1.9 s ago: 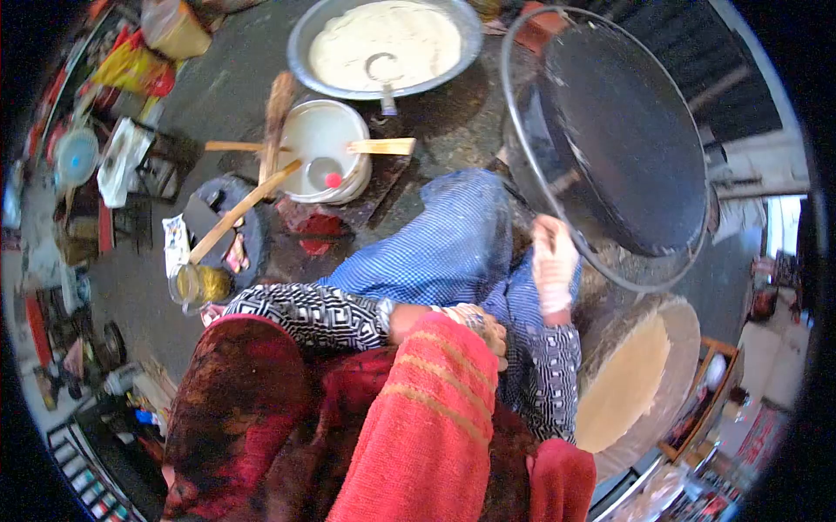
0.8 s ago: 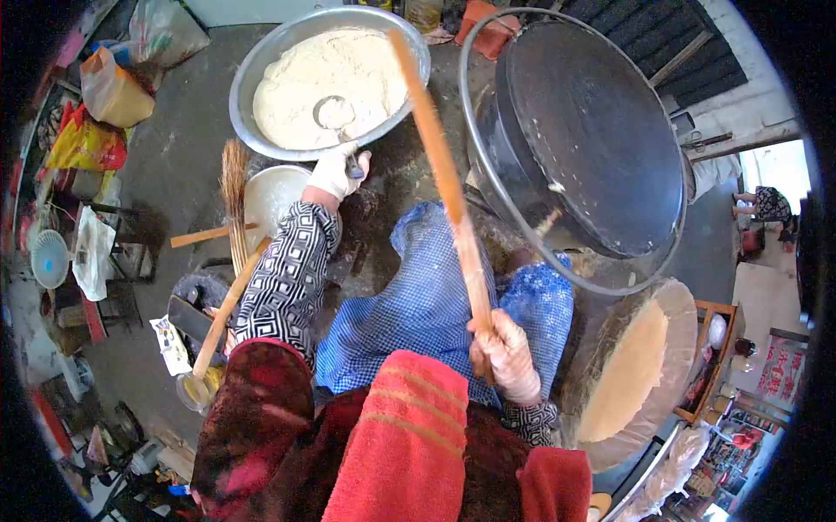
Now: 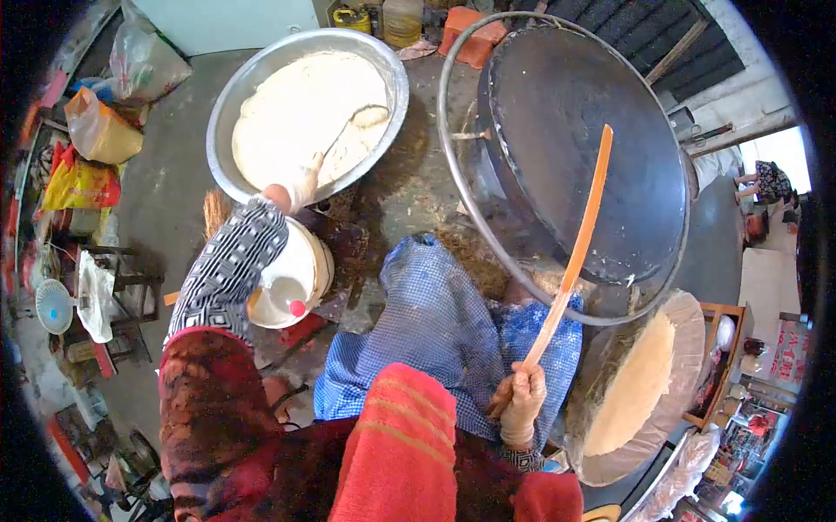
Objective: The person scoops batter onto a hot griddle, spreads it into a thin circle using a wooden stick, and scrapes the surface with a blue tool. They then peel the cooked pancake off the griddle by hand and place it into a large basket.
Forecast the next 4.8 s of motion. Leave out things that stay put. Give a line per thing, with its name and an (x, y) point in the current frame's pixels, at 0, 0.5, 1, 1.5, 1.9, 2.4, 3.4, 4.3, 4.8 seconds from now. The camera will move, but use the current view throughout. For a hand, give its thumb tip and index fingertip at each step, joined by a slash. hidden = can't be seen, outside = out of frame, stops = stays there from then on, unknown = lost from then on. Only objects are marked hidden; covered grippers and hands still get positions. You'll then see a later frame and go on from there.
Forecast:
long flat wooden spreading stick: (579, 254) (588, 271) (616, 264) (645, 232) (603, 212) (691, 264) (653, 286) (633, 264) (622, 238)
metal ladle with blue handle: (340, 137) (358, 174) (269, 202) (298, 171) (372, 168) (569, 192) (331, 159) (305, 191) (305, 191)
left hand: (322, 170)/(315, 158) (347, 208)/(348, 231) (284, 282)/(292, 266) (290, 237)/(297, 270) (375, 253)/(377, 291) (564, 311)/(570, 259) (387, 212)/(402, 190) (474, 273)/(489, 254) (529, 313)/(543, 283)
right hand: (523, 371)/(517, 368) (512, 391)/(518, 369) (559, 353)/(560, 351) (596, 290)/(598, 293) (542, 295)/(542, 289) (645, 290)/(645, 292) (612, 357)/(603, 357) (603, 322)/(600, 323) (607, 308)/(609, 313)

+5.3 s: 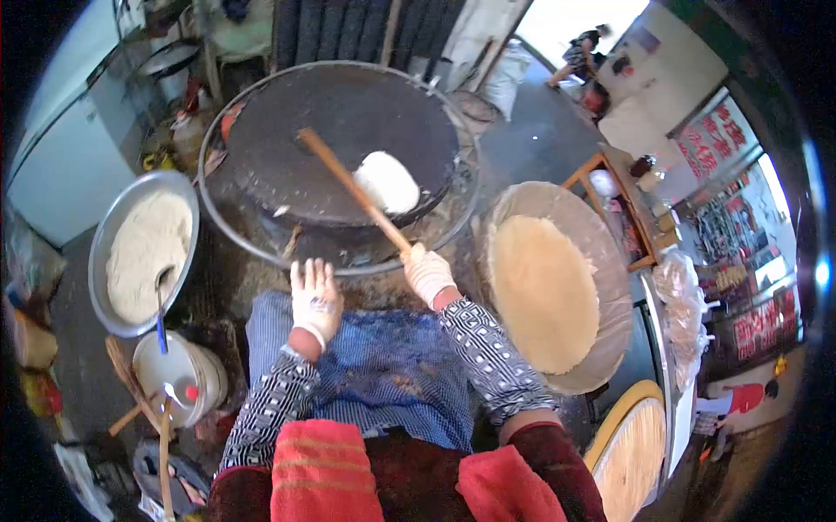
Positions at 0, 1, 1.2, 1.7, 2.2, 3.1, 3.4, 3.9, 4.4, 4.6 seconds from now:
long flat wooden spreading stick: (359, 196) (372, 174) (389, 177) (365, 192) (368, 181) (394, 173) (379, 169) (399, 172) (370, 191) (403, 175)
left hand: (336, 290)/(326, 264) (291, 283)/(281, 256) (280, 276)/(273, 252) (261, 273)/(250, 244) (327, 295)/(311, 263) (279, 278)/(273, 254) (263, 269)/(251, 244) (315, 289)/(301, 260) (282, 272)/(273, 255) (274, 269)/(262, 251)
right hand: (410, 248)/(423, 250) (404, 237)/(418, 242) (417, 237)/(429, 242) (419, 245)/(428, 248) (417, 238)/(427, 243) (425, 229)/(435, 234) (419, 232)/(431, 238) (433, 231)/(443, 235) (429, 239)/(438, 243) (437, 231)/(447, 236)

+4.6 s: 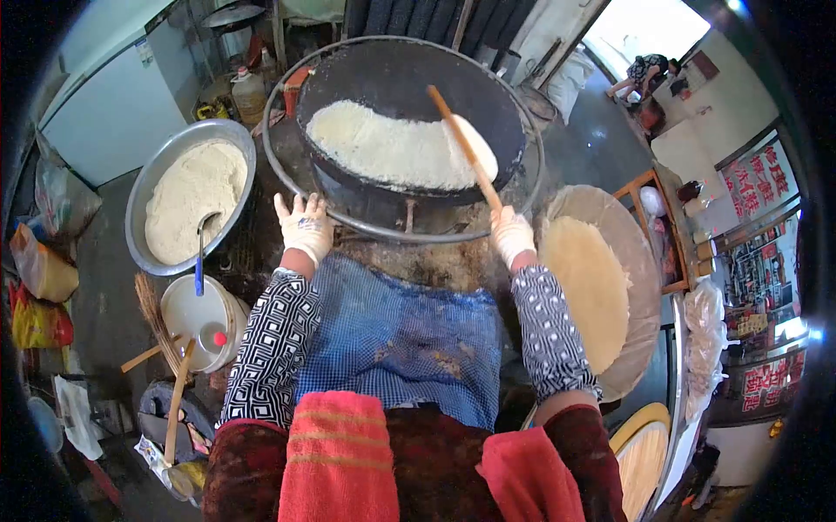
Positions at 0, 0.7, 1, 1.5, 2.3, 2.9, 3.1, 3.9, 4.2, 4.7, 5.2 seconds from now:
long flat wooden spreading stick: (469, 153) (427, 169) (426, 170) (467, 146) (459, 159) (434, 165) (472, 153) (462, 157) (475, 157) stops
round black griddle with metal ring rail: (411, 115) (398, 129) (399, 138) (415, 120) (411, 118) (426, 113) (418, 120) (422, 119) (419, 121) (404, 136) (404, 136)
left hand: (330, 223)/(319, 203) (387, 255)/(379, 224) (370, 248)/(366, 220) (345, 237)/(339, 211) (370, 252)/(360, 221) (333, 229)/(323, 204) (333, 228)/(321, 206) (355, 245)/(346, 218) (339, 232)/(330, 209) (366, 248)/(356, 221) (335, 225)/(324, 205)
right hand: (494, 212)/(502, 219) (476, 230)/(488, 233) (478, 219)/(490, 226) (487, 202)/(497, 207) (482, 220)/(493, 226) (479, 222)/(488, 226) (493, 211)/(501, 216) (496, 216)/(502, 221) (501, 215)/(506, 223) (495, 211)/(505, 217) (502, 209)/(512, 217)

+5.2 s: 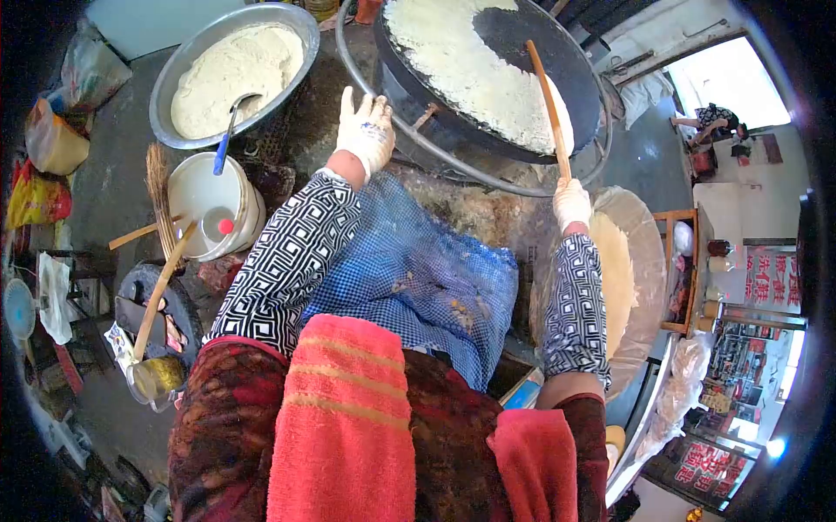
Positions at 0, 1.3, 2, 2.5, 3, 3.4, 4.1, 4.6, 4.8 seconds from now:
long flat wooden spreading stick: (553, 115) (548, 111) (516, 106) (551, 119) (550, 123) (543, 117) (535, 129) (548, 121) (546, 123)
round black griddle with metal ring rail: (494, 68) (488, 58) (492, 56) (498, 68) (495, 82) (488, 70) (492, 81) (510, 59) (514, 60)
left hand: (389, 132)/(384, 108) (397, 143)/(393, 117) (431, 181)/(432, 147) (410, 164)/(413, 132) (388, 139)/(386, 109) (426, 173)/(426, 138) (395, 136)/(394, 110) (440, 178)/(441, 143) (429, 172)/(431, 139)
right hand: (561, 177)/(566, 190) (555, 181)/(560, 191) (542, 177)/(549, 187) (554, 184)/(562, 191) (551, 186)/(558, 197) (553, 184)/(560, 192) (554, 199)/(562, 206) (552, 193)/(557, 202) (552, 193)/(557, 202)

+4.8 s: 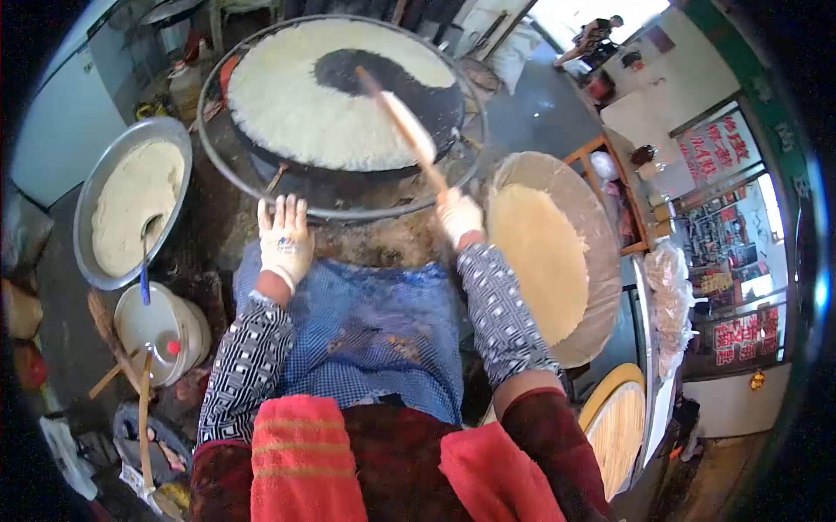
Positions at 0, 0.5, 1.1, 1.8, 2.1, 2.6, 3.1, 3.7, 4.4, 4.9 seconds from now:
long flat wooden spreading stick: (405, 133) (394, 125) (388, 123) (400, 125) (399, 138) (381, 130) (393, 127) (380, 206) (379, 121) (394, 131)
left hand: (311, 232)/(300, 201) (274, 219)/(267, 195) (322, 233)/(309, 206) (278, 219)/(271, 196) (259, 211)/(249, 187) (325, 240)/(312, 210) (283, 222)/(272, 198) (317, 235)/(306, 208) (285, 228)/(278, 202) (257, 213)/(242, 186)
right hand: (438, 195)/(448, 200) (433, 185)/(444, 189) (427, 188)/(437, 192) (432, 184)/(442, 191) (424, 197)/(433, 202) (419, 194)/(428, 199) (423, 188)/(434, 190) (440, 280)/(452, 275) (417, 179)/(428, 184) (436, 190)/(447, 194)

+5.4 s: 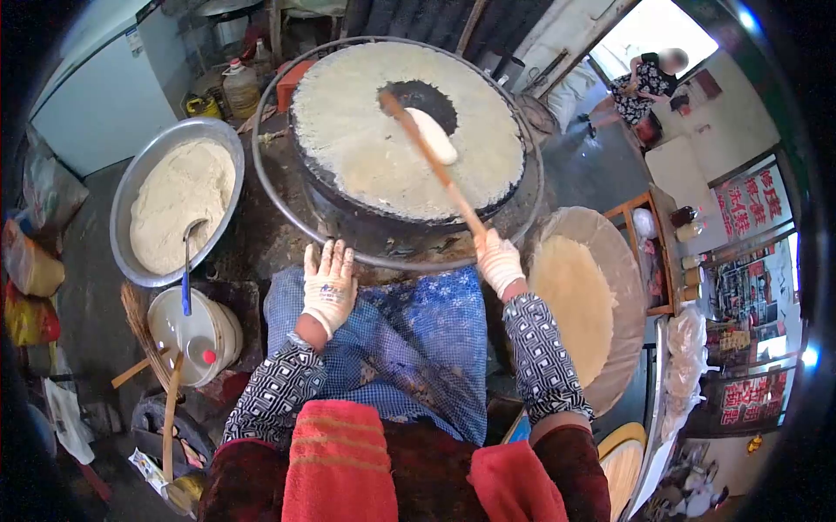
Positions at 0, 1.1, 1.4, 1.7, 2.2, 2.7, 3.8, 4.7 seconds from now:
long flat wooden spreading stick: (438, 167) (476, 180) (470, 180) (472, 176) (456, 171) (485, 177) (448, 196) (496, 194)
round black griddle with metal ring rail: (408, 128) (453, 139) (435, 136) (427, 136) (431, 138) (430, 142) (426, 143) (417, 145)
left hand: (353, 279)/(347, 250) (363, 268)/(360, 246) (346, 280)/(337, 252) (315, 261)/(308, 230) (402, 284)/(393, 272) (338, 257)/(338, 250) (374, 276)/(369, 260) (286, 213)/(286, 202)
right hand: (480, 238)/(489, 240) (499, 241)/(504, 245) (495, 238)/(504, 244) (501, 234)/(508, 238) (492, 236)/(500, 240) (516, 241)/(520, 246) (501, 253)/(504, 259) (496, 264)/(497, 251)

